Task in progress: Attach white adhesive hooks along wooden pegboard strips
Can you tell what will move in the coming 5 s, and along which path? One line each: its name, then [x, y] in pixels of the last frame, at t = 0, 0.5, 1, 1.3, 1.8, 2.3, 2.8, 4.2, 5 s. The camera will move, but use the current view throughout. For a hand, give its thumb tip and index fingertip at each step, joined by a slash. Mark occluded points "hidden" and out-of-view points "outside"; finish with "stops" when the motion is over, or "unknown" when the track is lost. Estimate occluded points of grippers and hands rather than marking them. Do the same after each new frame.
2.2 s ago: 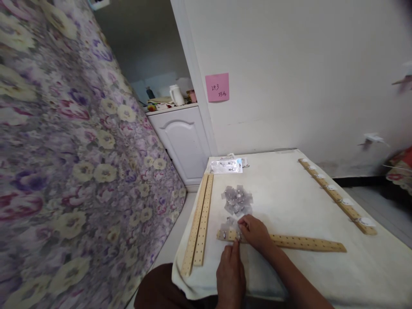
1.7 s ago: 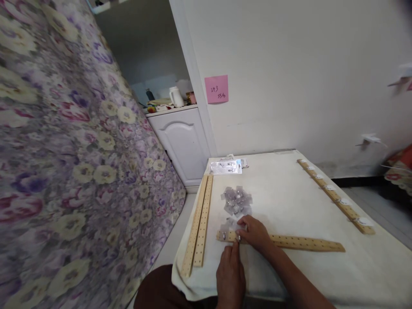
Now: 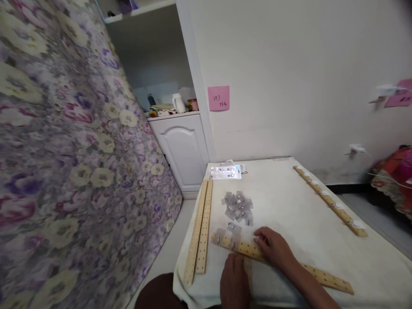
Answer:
clear adhesive hook: [248, 221] [245, 220] [243, 222] [253, 228] [258, 231] [257, 233] [256, 235] [262, 233] [262, 233]
left hand: [237, 272]/[244, 263] [237, 272]/[243, 262] [238, 263]/[241, 258] [238, 258]/[234, 247] [237, 251]/[234, 244] [236, 248]/[234, 243] [235, 249]/[235, 241] [232, 253]/[234, 253] [231, 252]/[233, 251]
right hand: [257, 241]/[255, 238] [242, 230]/[240, 227] [243, 225]/[243, 228] [260, 229]/[262, 234] [265, 233]/[267, 239] [265, 236]/[266, 241] [264, 236]/[266, 241] [242, 239]/[238, 236] [239, 239]/[236, 237]

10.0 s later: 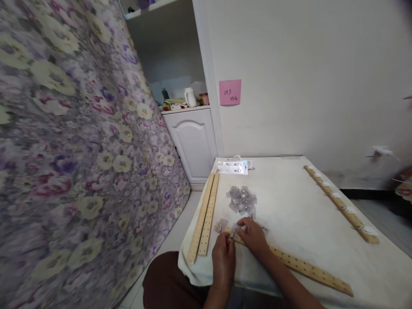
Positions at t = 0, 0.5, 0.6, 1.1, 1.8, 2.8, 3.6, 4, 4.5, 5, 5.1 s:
clear adhesive hook: [264, 227] [264, 227] [264, 227] [264, 227] [264, 227] [260, 227] [262, 226] [259, 229] [252, 242] stops
left hand: [232, 240]/[232, 237] [232, 239]/[232, 235] [231, 239]/[232, 235] [232, 238]/[233, 235] [232, 239]/[233, 235] [235, 260]/[241, 260] [236, 259]/[242, 260] [240, 256]/[246, 255] [250, 251]/[250, 258] [250, 256]/[251, 258] [247, 256]/[249, 256]
right hand: [240, 230]/[238, 226] [244, 228]/[240, 226] [244, 228]/[240, 226] [238, 229]/[239, 227] [238, 229]/[239, 227] [267, 228]/[265, 224] [269, 230]/[267, 226] [264, 228]/[260, 223] [259, 241]/[249, 235] [260, 237]/[252, 232] [259, 235]/[253, 231]

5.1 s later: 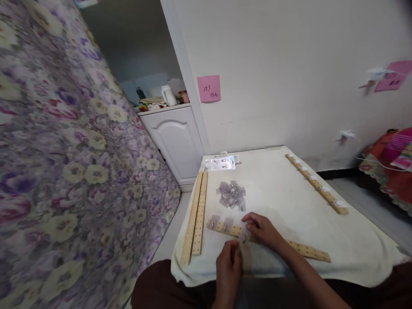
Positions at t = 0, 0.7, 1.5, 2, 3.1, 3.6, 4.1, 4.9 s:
left hand: [239, 249]/[241, 249] [234, 255]/[239, 238] stops
right hand: [249, 227]/[243, 224] [244, 223]/[239, 223] [244, 223]/[239, 223] [244, 224]/[239, 223] [240, 229]/[240, 223] [241, 229]/[240, 223] [241, 230]/[239, 224] [244, 220]/[242, 219]

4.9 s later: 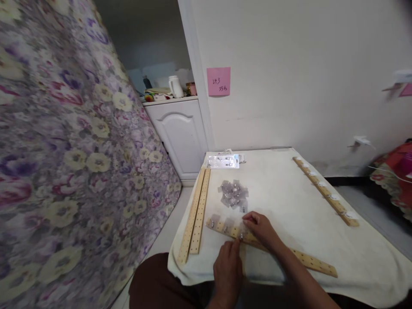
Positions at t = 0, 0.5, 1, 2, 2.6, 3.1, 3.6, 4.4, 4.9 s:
clear adhesive hook: [243, 207] [244, 207] [248, 215] [259, 235] [260, 237] stops
left hand: [232, 259]/[239, 240] [232, 258]/[238, 242] [231, 257]/[238, 244] [253, 260]/[258, 248] [252, 265]/[259, 246] stops
right hand: [245, 222]/[244, 221] [248, 206]/[248, 204] unknown

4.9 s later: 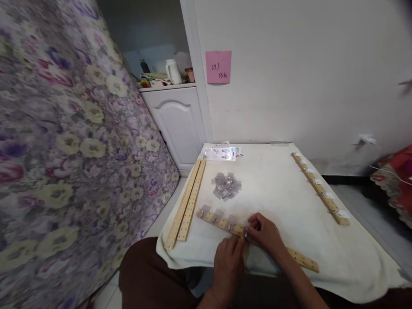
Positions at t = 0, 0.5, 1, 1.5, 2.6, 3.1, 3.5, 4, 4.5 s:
wooden pegboard strip: [256, 239] [256, 239] [256, 239] [254, 237] [246, 228] stops
clear adhesive hook: [247, 231] [247, 231] [246, 230] [243, 221] stops
clear adhesive hook: hidden hidden hidden hidden [232, 190] [232, 188] [236, 191] [258, 221] [258, 228]
left hand: [237, 253]/[245, 238] [236, 252]/[245, 237] [236, 253]/[244, 238] [234, 254]/[242, 240] [231, 252]/[241, 246] unknown
right hand: [248, 228]/[250, 224] [248, 229]/[248, 221] [248, 227]/[248, 222] [265, 251]/[262, 238] [256, 216]/[254, 216] [236, 191]/[234, 186] [243, 190]/[243, 193] [260, 218]/[258, 215] [259, 222]/[257, 220]

